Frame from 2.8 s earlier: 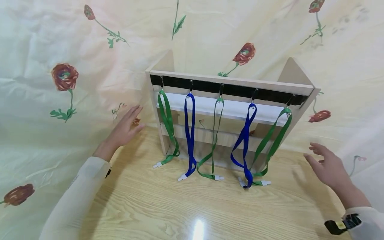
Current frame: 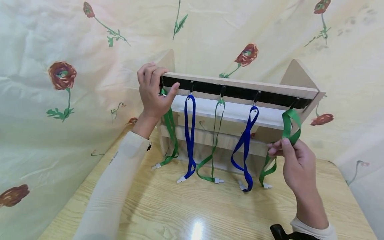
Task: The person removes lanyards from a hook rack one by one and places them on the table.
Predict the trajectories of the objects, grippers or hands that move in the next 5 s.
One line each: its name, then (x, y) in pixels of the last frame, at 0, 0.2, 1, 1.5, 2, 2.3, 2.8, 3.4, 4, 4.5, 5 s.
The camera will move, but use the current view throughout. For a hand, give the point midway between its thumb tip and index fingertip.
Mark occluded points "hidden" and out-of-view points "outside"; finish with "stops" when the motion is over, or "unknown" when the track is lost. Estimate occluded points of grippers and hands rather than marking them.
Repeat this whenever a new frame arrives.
green lanyard: (284, 139) (291, 139) (330, 141) (338, 139) (350, 135) (356, 130) (359, 124) (339, 135) (331, 156) (321, 163) (318, 162)
right hand: (286, 143) (297, 143) (342, 140) (358, 129) (369, 121) (372, 117) (379, 111) (365, 132) (344, 144) (335, 154) (332, 159)

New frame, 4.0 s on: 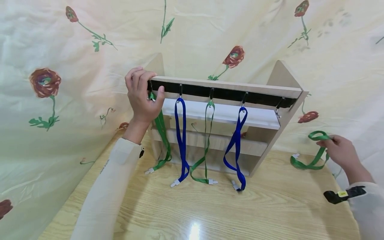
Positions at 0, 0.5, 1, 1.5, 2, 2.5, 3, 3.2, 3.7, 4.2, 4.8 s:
green lanyard: (316, 152) (308, 159) (304, 159) (322, 158) stops
right hand: (329, 139) (322, 149) (319, 154) (315, 148) (312, 143) (303, 141) (291, 139) (283, 140) (257, 137) (242, 136) (238, 146)

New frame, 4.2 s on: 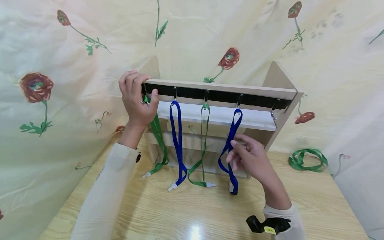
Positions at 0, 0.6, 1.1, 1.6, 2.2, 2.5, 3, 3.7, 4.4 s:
blue lanyard: (229, 150) (229, 150) (238, 143) (243, 141) (254, 141) (261, 155) (277, 156) (290, 156) (291, 148)
right hand: (238, 138) (235, 148) (243, 146) (254, 144) (272, 147) (279, 149) (296, 149) (309, 141) (318, 127)

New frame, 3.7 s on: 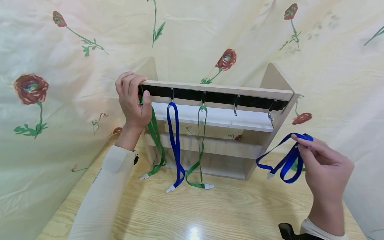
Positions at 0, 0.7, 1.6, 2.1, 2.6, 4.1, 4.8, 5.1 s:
blue lanyard: (287, 157) (289, 149) (285, 148) (282, 157) (277, 151) (278, 155) stops
right hand: (306, 142) (315, 128) (302, 133) (291, 149) (285, 142) (303, 133) (296, 138) (282, 141)

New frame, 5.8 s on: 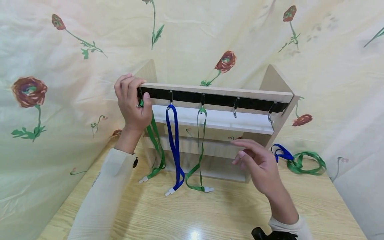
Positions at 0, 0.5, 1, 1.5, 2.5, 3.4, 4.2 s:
green lanyard: (200, 154) (200, 154) (200, 154) (200, 154) (202, 150) (208, 162) (247, 167)
right hand: (243, 149) (226, 150) (209, 155) (202, 153) (209, 143) (219, 150) (262, 149)

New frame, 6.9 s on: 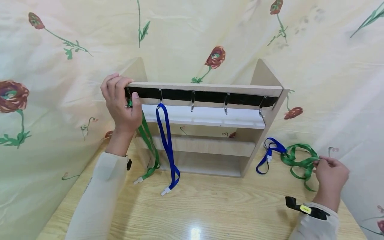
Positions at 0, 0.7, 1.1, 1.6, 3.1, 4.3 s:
green lanyard: (306, 171) (301, 175) (309, 179) stops
right hand: (325, 159) (316, 164) (319, 158) (311, 136) (278, 136) (215, 153)

